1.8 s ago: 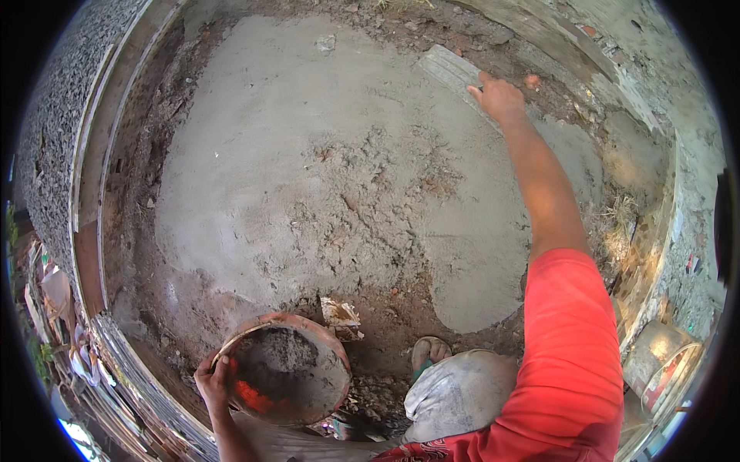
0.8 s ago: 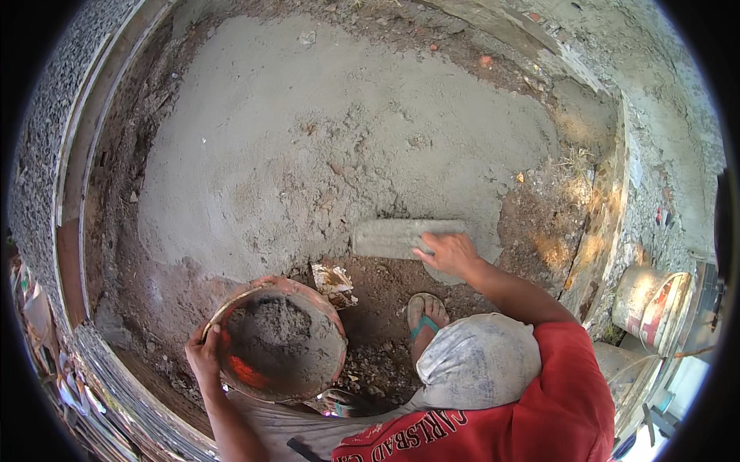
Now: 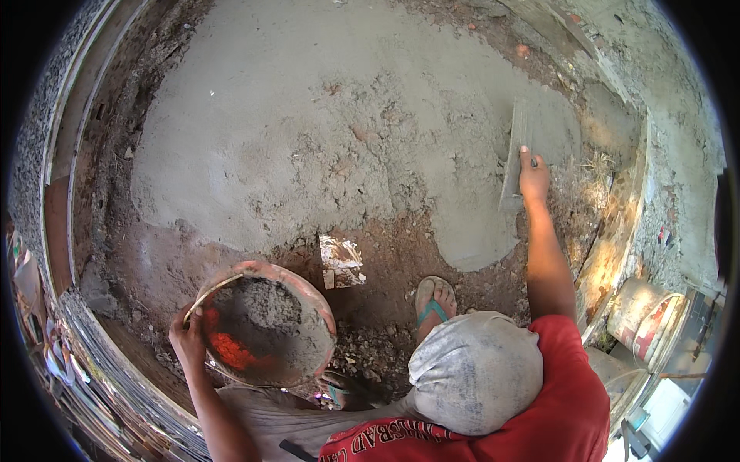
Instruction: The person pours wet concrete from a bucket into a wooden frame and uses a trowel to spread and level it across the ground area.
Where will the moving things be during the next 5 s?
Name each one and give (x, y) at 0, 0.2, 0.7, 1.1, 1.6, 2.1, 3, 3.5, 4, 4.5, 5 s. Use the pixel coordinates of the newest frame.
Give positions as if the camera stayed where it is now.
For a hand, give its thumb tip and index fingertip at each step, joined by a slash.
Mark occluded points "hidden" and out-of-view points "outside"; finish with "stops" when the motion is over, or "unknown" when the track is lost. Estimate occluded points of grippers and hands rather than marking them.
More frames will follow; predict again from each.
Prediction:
rectangular steel trowel: (517, 154) (525, 192) (517, 171) (386, 139) (372, 229) (345, 161) (368, 255) (349, 200) (374, 207) (303, 278) (329, 358)
orange mortar bucket with wire handle: (265, 325) (253, 328) (253, 328) (253, 328) (253, 328) (253, 328) (253, 328) (253, 328) (253, 328) (269, 326) (247, 364)
left hand: (199, 311)/(191, 306) (244, 260)/(236, 238) (444, 174)/(446, 166) (355, 378)/(358, 368) (350, 394)/(349, 387) (344, 385)/(341, 383) (363, 366)/(362, 359) (354, 382)/(349, 379) (363, 393)/(360, 378) (212, 305)/(217, 304) (208, 361)/(201, 349)
right hand: (519, 149)/(529, 156) (533, 188)/(537, 198) (522, 159)/(531, 171) (389, 130)/(408, 132) (381, 235)/(398, 223) (351, 172)/(366, 153) (372, 269)/(385, 251) (357, 207)/(373, 196) (388, 232)/(410, 221) (320, 309)/(326, 300) (336, 364)/(359, 344)

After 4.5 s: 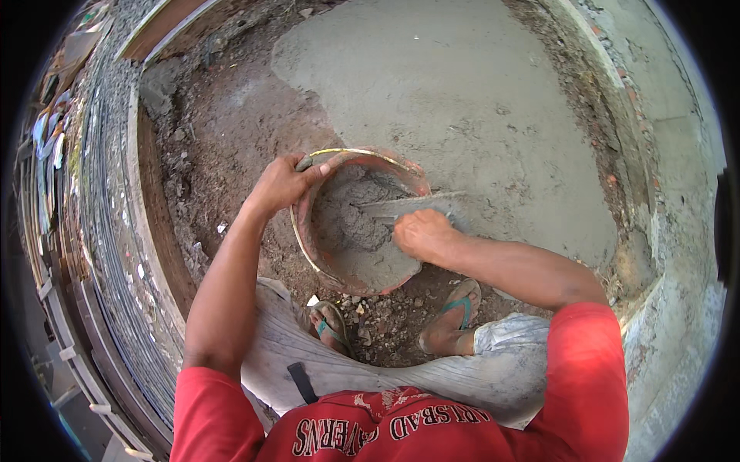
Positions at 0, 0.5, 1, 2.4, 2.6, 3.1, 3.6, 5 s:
rectangular steel trowel: (410, 208) (389, 283) (488, 184) (437, 203) (442, 246) (476, 186) (413, 163) (413, 249)
orange mortar bucket with wire handle: (360, 222) (333, 232) (274, 206) (228, 214) stops
small cement-coated stones: hidden hidden hidden hidden hidden (418, 164) (335, 278) (407, 176)
left hand: (327, 167)/(315, 173) (286, 205)/(280, 192) (235, 188)/(229, 181) (177, 213)/(153, 198) (337, 177)/(338, 164) (408, 181)/(414, 168) (345, 284)/(353, 265) (410, 181)/(408, 173)
right hand: (405, 240)/(412, 238) (396, 290)/(418, 286) (481, 210)/(495, 209) (456, 216)/(464, 222) (447, 257)/(459, 254) (487, 202)/(498, 203) (422, 166)/(432, 174) (416, 263)/(427, 254)

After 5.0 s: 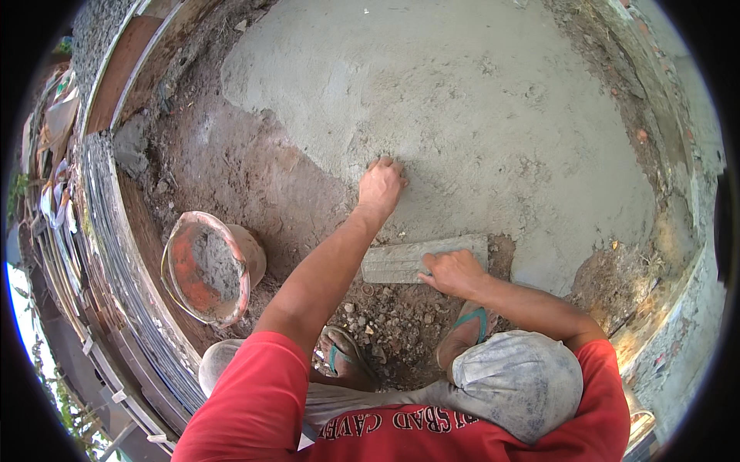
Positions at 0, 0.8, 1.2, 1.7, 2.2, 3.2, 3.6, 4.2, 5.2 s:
rectangular steel trowel: (419, 261) (435, 84) (407, 176) (499, 109) (599, 163) (470, 242) (559, 92) (588, 211) (586, 142)
small cement-coated stones: (399, 176) (286, 294) (325, 283) (343, 263) (309, 275) (321, 279) (317, 262) (329, 270) (321, 303)
left hand: (403, 181)/(400, 171) (304, 304)/(288, 284) (333, 298)/(327, 275) (346, 276)/(343, 253) (319, 289)/(311, 265) (327, 296)/(322, 272) (325, 279)/(321, 256) (336, 285)/(334, 263) (326, 313)/(322, 291)
right hand: (423, 277)/(436, 264) (445, 93)/(463, 91) (417, 188)/(433, 189) (504, 123)/(516, 125) (595, 156)/(603, 167) (474, 254)/(491, 251) (557, 102)/(567, 107) (597, 210)/(593, 225) (592, 135)/(600, 151)

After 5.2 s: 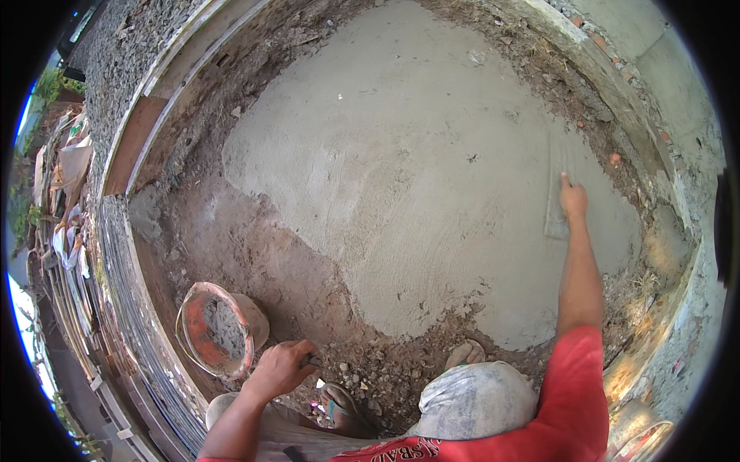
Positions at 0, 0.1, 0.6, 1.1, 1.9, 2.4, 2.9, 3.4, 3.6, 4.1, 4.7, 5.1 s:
rectangular steel trowel: (558, 185) (493, 163) (473, 253) (496, 184) (584, 294) (520, 415) (537, 384) (571, 287) (519, 362) (637, 319) (516, 429) (595, 366)
orange mortar bucket with wire handle: (222, 330) (222, 330) (222, 330) (222, 330) (221, 317) (234, 304) (272, 277) (283, 245) (287, 235) (268, 243) (284, 245) (279, 244)
small cement-coated stones: (311, 362) (315, 355) (333, 352) (323, 368) (165, 283) hidden hidden hidden hidden hidden hidden hidden
left hand: (316, 370)/(312, 352) (319, 367)/(316, 349) (335, 362)/(333, 345) (320, 376)/(319, 359) (168, 286)/(168, 275) (209, 332)/(211, 321) (217, 282)/(219, 263) (239, 231)/(237, 213) (248, 216)/(246, 201) (225, 228)/(226, 211) (236, 224)/(235, 213) (232, 228)/(232, 217)
right hand: (563, 176)/(575, 189) (493, 149)/(507, 158) (476, 265)/(490, 254) (494, 168)/(507, 180) (585, 305)/(598, 296) (504, 437)/(508, 438) (537, 394)/(546, 393) (581, 296)/(567, 301) (522, 372)/(510, 372) (623, 326)/(626, 324) (506, 445)/(515, 434) (572, 376)/(576, 373)

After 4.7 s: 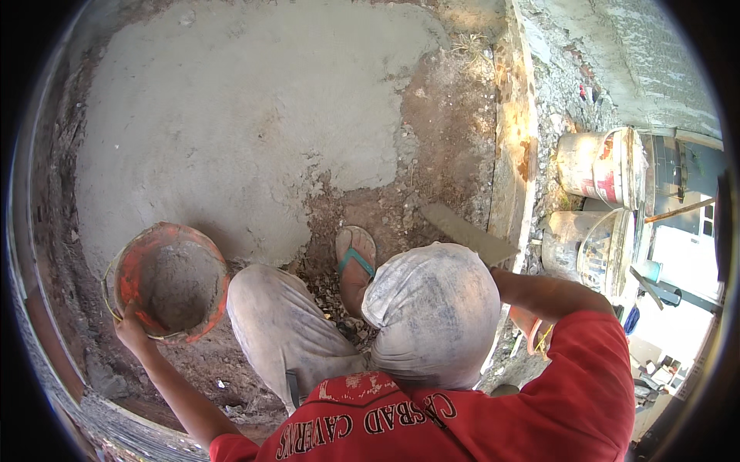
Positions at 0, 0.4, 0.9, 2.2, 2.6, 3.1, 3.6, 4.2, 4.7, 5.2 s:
rectangular steel trowel: (468, 234) (479, 134) (469, 234) (217, 226) (247, 297) (230, 287) (452, 158) (408, 118) (435, 67) (418, 187)
orange mortar bucket with wire handle: (169, 282) (167, 286) (164, 295) (182, 305) (181, 300) (174, 299) (173, 293) (163, 303) (165, 304) (172, 289)
left hand: (130, 303)/(125, 299) (131, 309)/(127, 304) (132, 327)/(125, 322) (154, 311)/(143, 303) (145, 299)/(135, 291) (123, 308)/(127, 299) (128, 307)/(124, 300) (122, 315)/(118, 314) (117, 304)/(116, 306) (124, 292)/(120, 293)
right hand: (475, 254)/(472, 239) (466, 157)/(468, 152) (470, 260)/(470, 245) (226, 250)/(233, 237) (232, 308)/(246, 295) (226, 288)/(249, 279) (436, 176)/(447, 176) (403, 129)/(416, 133) (436, 53)/(443, 63) (422, 186)/(424, 195)

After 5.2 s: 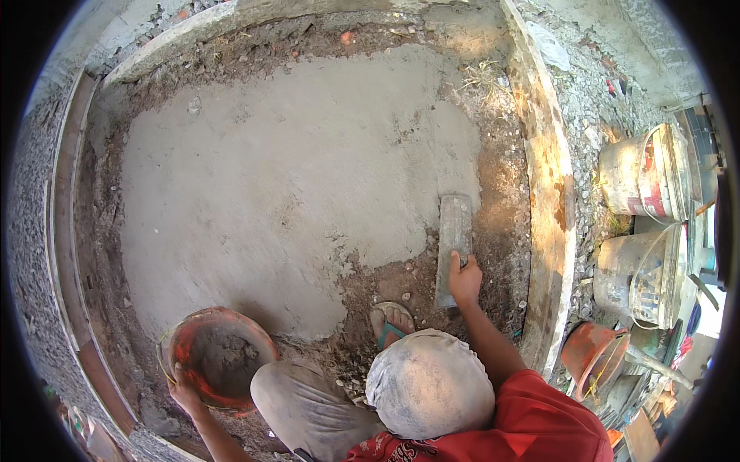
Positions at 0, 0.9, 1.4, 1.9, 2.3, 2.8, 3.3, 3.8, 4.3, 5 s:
rectangular steel trowel: (453, 248) (424, 161) (467, 143) (450, 108) (461, 289) (414, 78) (400, 123) (402, 233) (450, 171) (419, 278)
orange mortar bucket with wire handle: (222, 359) (220, 366) (222, 364) (219, 372) (219, 367) (215, 377) (216, 374) (218, 358) stops
left hand: (176, 363)/(173, 362) (173, 364)/(171, 362) (175, 361)/(173, 358) (171, 371)/(173, 366) (172, 366)/(173, 363) (169, 373)/(169, 371) (170, 364)/(171, 367) (168, 346)/(167, 347) stops
right hand: (456, 248)/(461, 255) (429, 174)/(443, 173) (465, 136)/(477, 143) (450, 101)/(465, 104) (465, 296)/(477, 293) (417, 71)/(434, 65) (405, 111)/(413, 110) (414, 234)/(424, 236) (450, 168)/(468, 169) (424, 295)/(441, 286)

